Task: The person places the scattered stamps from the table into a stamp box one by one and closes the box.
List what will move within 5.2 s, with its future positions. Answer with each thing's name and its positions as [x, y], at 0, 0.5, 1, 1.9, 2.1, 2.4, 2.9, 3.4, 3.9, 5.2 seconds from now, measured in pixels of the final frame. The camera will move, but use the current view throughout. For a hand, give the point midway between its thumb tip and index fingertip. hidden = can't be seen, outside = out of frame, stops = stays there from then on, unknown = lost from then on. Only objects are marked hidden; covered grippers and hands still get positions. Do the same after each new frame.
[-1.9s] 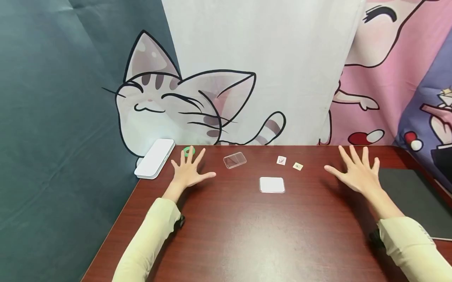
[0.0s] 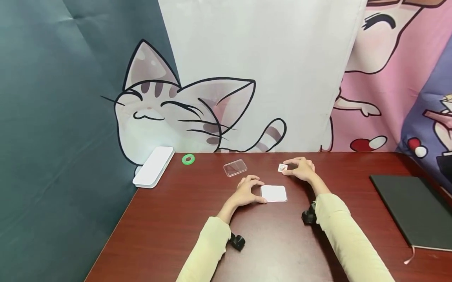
white stamp with pink picture: [282, 168] [283, 168] [284, 170] [273, 179] [269, 183] [268, 189] [269, 188] [269, 192] stops
right hand: [283, 168] [284, 169] [287, 168] [274, 175] [269, 182] [269, 186] [269, 187] [269, 188] [270, 188] [293, 169]

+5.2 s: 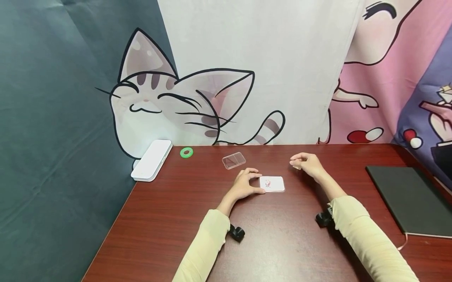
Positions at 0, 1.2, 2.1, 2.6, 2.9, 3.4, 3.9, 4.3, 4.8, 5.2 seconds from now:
small yellow stamp: [297, 167] [298, 166] [294, 166] [271, 170] [271, 170] [271, 170] [271, 170] [271, 170] [272, 170] [274, 169]
right hand: [291, 161] [303, 167] [298, 167] [290, 166] [279, 166] [272, 171] [271, 171] [271, 172] [273, 171] [271, 168]

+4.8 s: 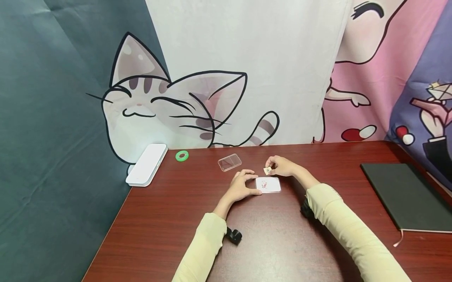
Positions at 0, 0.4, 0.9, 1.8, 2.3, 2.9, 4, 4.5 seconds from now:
small yellow stamp: [268, 171] [270, 169] [272, 165] [282, 165] [277, 171] [275, 181] stops
right hand: [269, 172] [266, 168] [270, 164] [278, 161] [277, 170] [275, 180] [278, 180] [267, 163]

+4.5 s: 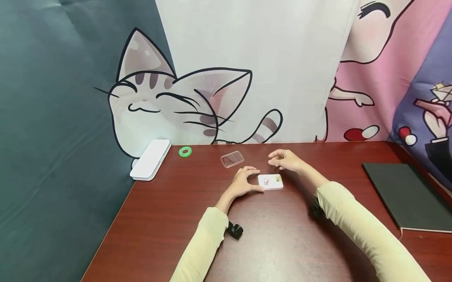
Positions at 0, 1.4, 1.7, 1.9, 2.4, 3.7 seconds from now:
clear plastic box lid: [232, 159] [233, 159] [232, 159] [234, 156] [259, 162] [269, 180]
left hand: [262, 181] [227, 162] [227, 162] [229, 159] [252, 165] [262, 183]
right hand: [269, 161] [238, 159] unknown

